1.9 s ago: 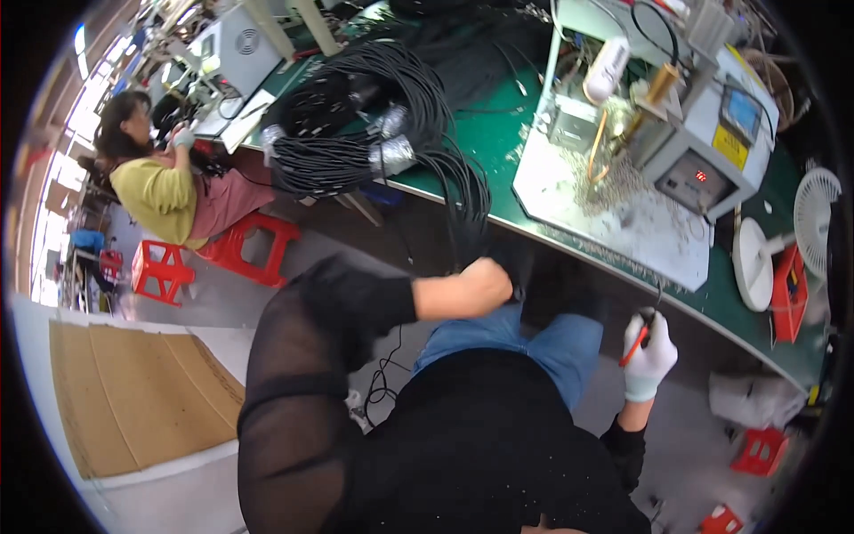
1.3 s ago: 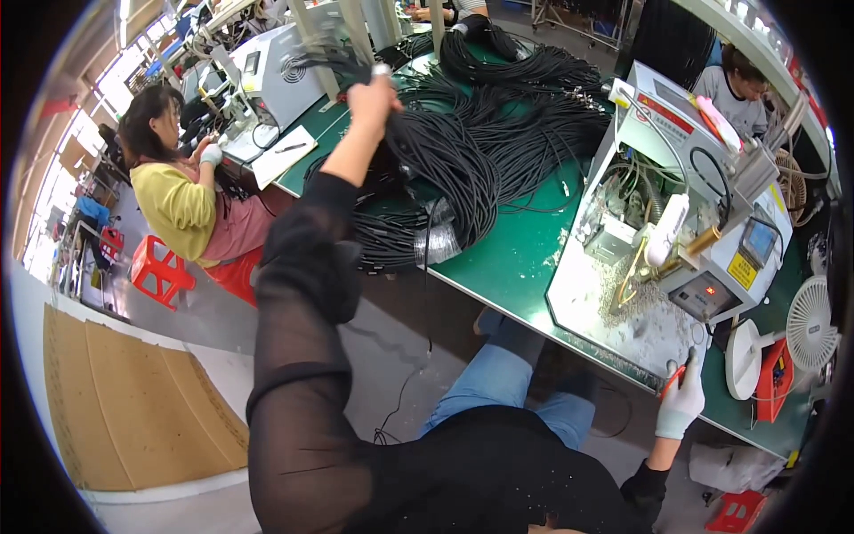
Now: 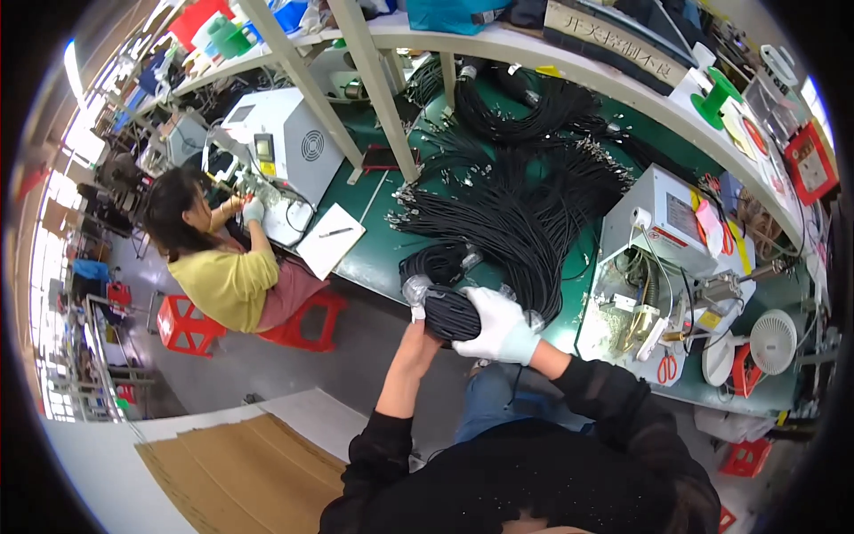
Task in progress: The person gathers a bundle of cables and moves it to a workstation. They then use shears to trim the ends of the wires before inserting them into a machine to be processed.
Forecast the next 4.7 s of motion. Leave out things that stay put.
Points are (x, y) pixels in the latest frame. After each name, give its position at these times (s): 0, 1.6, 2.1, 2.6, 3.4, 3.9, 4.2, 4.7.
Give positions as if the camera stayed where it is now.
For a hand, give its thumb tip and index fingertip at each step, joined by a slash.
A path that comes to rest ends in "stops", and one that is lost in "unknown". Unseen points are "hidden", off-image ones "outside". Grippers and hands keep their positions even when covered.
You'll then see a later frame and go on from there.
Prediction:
bundle of black cables: (487, 254) (760, 465) (681, 500) (640, 497) (685, 497) (775, 434) (768, 395) (760, 352)
right hand: (459, 340)/(464, 292) (683, 446)/(683, 414) (638, 522)/(639, 507) (582, 533)/(580, 521) outside/(656, 528) (769, 473)/(764, 463) (776, 399)/(769, 397) (783, 336)/(778, 329)

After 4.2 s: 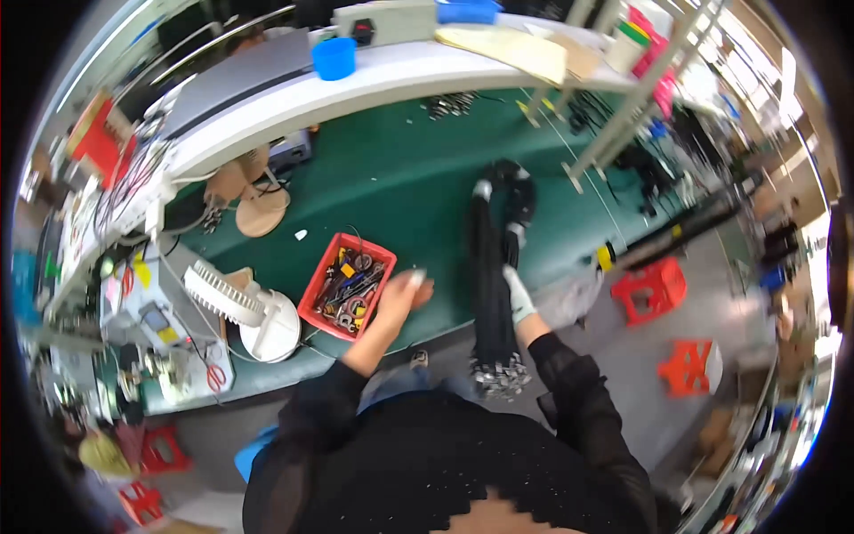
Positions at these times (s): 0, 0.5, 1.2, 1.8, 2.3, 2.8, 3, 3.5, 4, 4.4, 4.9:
bundle of black cables: (494, 274) (450, 230) (460, 212) (460, 212) (460, 212) hidden hidden hidden hidden hidden hidden
left hand: (419, 278)/(423, 280) (448, 420)/(434, 410) (357, 524)/(348, 516) (280, 495)/(276, 492) (174, 419)/(170, 414) (160, 362)/(158, 352) (161, 363)/(160, 353) (158, 363)/(158, 355) (157, 364)/(156, 355) (158, 367)/(156, 355) (158, 375)/(157, 364)
right hand: (509, 271)/(493, 277) (474, 182)/(456, 183) (390, 447)/(386, 439) (224, 384)/(224, 380) (230, 375)/(231, 364) (224, 381)/(226, 367) (193, 377)/(196, 367) (180, 370)/(181, 361) (180, 368)/(181, 358) stops

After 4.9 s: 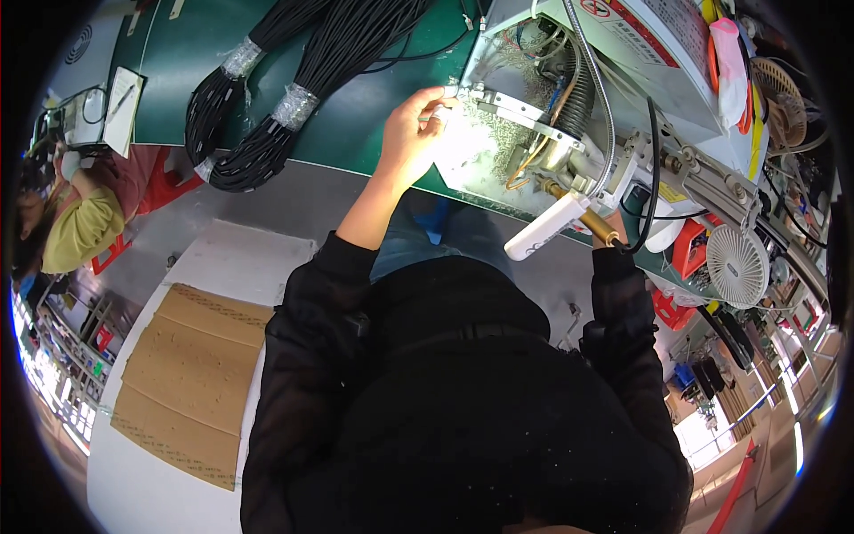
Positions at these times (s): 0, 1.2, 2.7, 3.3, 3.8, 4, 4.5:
orange-handled shears: hidden hidden (602, 220) (602, 220) (584, 217) (587, 212) hidden
blue plastic stool: (431, 220) (431, 220) (431, 220) (431, 220) (396, 231) (392, 204) (380, 182)
left hand: (440, 117)/(445, 92) (469, 136)/(486, 94) (405, 126)/(407, 101) (461, 252)/(457, 240) (400, 226)/(396, 214) (403, 218)/(400, 211) (394, 182)/(391, 177)
right hand: (598, 193)/(588, 160) (587, 191)/(584, 161) (570, 183)/(559, 170) (568, 253)/(564, 242) (583, 206)/(596, 191) (588, 208)/(600, 199) (589, 216)/(599, 211)

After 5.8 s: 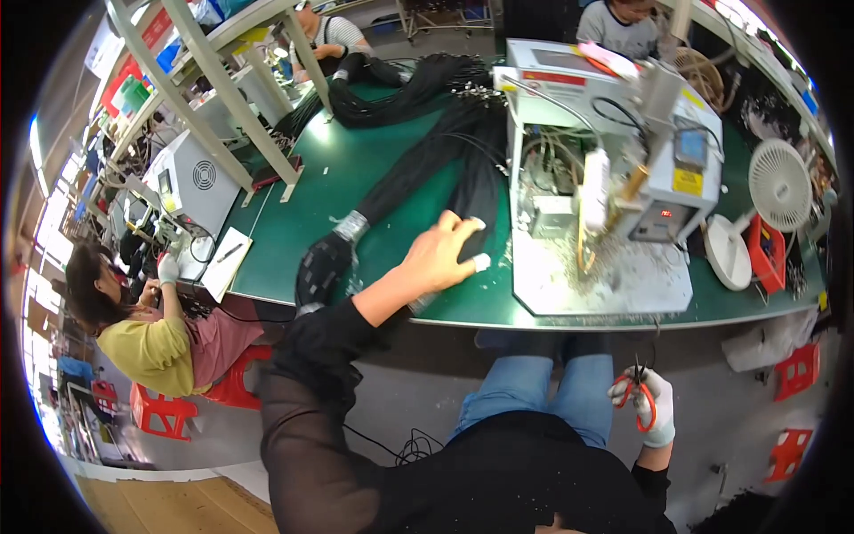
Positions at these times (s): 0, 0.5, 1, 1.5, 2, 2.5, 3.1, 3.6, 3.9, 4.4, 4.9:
orange-handled shears: (636, 394) (618, 335) (460, 302) (372, 262) (488, 334) (465, 174) (453, 182) (612, 376) (716, 370) (634, 364) (623, 337)
bundle of black cables: (447, 187) (426, 182) (448, 213) (440, 212) (446, 224) (421, 224) (355, 261) (330, 321) (456, 265) (476, 248) (428, 237)
left hand: (470, 248)/(451, 201) (385, 194)/(385, 172) (467, 215)/(449, 174) (464, 202)/(449, 205) (422, 168)/(442, 176) (364, 179)/(382, 188) (186, 379)/(213, 371) (484, 398)/(509, 369) (594, 391)/(611, 381) (584, 401)/(585, 394) (519, 218)/(522, 209)
right hand: (633, 390)/(626, 370) (620, 351)/(605, 340) (461, 335)/(452, 309) (364, 303)/(359, 288) (483, 343)/(477, 323) (477, 161)/(456, 164) (449, 172)/(447, 170) (624, 332)/(591, 321) (724, 354)/(711, 327) (598, 377)/(602, 348) (621, 342)/(618, 332)

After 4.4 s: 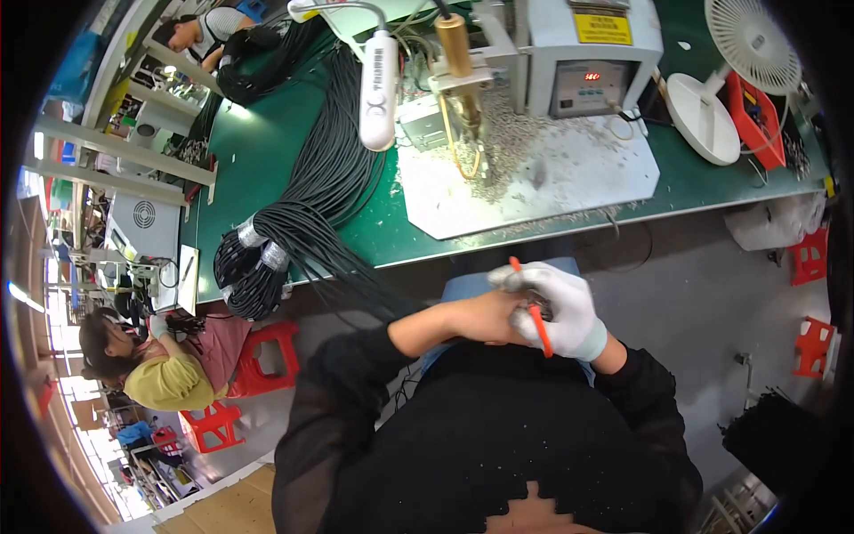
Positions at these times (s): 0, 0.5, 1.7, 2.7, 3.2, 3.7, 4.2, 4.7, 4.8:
orange-handled shears: (532, 310) (557, 277) (546, 282) (544, 280) (524, 293) (528, 293) (522, 291) (529, 294) (529, 296)
bundle of black cables: (314, 207) (298, 206) (295, 203) (282, 209) (291, 206) (297, 197) (297, 199) (298, 199) (297, 206)
left hand: (524, 334)/(529, 322) (382, 143)/(388, 129) (394, 145)/(393, 131) (423, 212)/(419, 196) (398, 153)/(393, 136) (399, 151)/(393, 135) (393, 146)/(391, 134) (401, 123)/(400, 113) (393, 119)/(391, 108)
right hand: (520, 311)/(515, 275) (550, 259)/(544, 246) (533, 265)/(531, 256) (531, 263)/(528, 253) (516, 269)/(507, 255) (514, 274)/(508, 262) (508, 275)/(502, 262) (513, 281)/(507, 267) (517, 280)/(511, 266)

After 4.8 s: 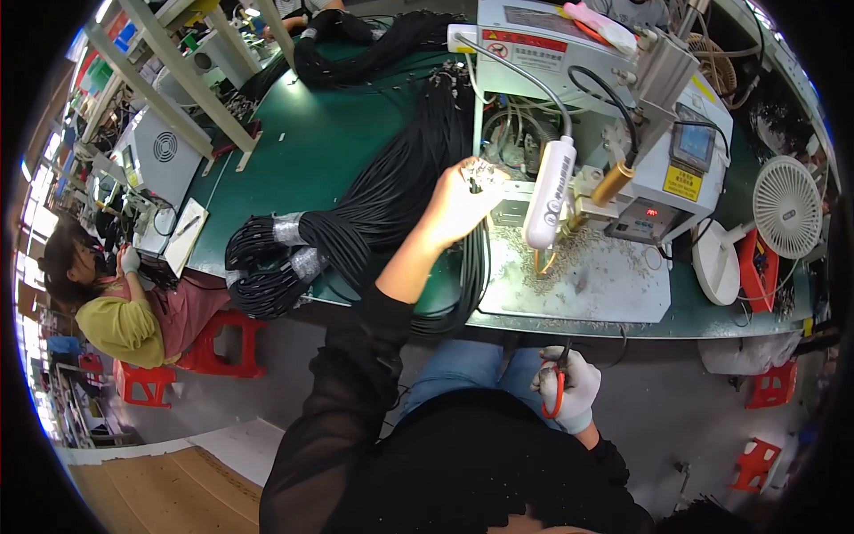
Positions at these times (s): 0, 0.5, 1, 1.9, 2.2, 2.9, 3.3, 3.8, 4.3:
orange-handled shears: (555, 383) (605, 284) (585, 239) (583, 231) (619, 338) (600, 358) (584, 357) (569, 369) (579, 374)
bundle of black cables: (371, 220) (378, 214) (390, 213) (367, 230) (413, 245) (443, 265) (448, 263) (454, 264) (459, 266)
left hand: (501, 187)/(501, 175) (495, 186)/(499, 179) (479, 183)/(480, 176) (450, 188)/(454, 184) (540, 353)/(542, 318) (551, 366)/(557, 339) (551, 334)/(548, 324) (553, 338)/(549, 324) (556, 345)/(555, 330)
right hand: (550, 367)/(548, 354) (606, 260)/(588, 262) (581, 214)/(571, 228) (580, 209)/(569, 222) (612, 321)/(601, 320) (593, 341)/(586, 358) (581, 354)/(595, 334) (575, 372)/(582, 349) (579, 375)/(588, 363)

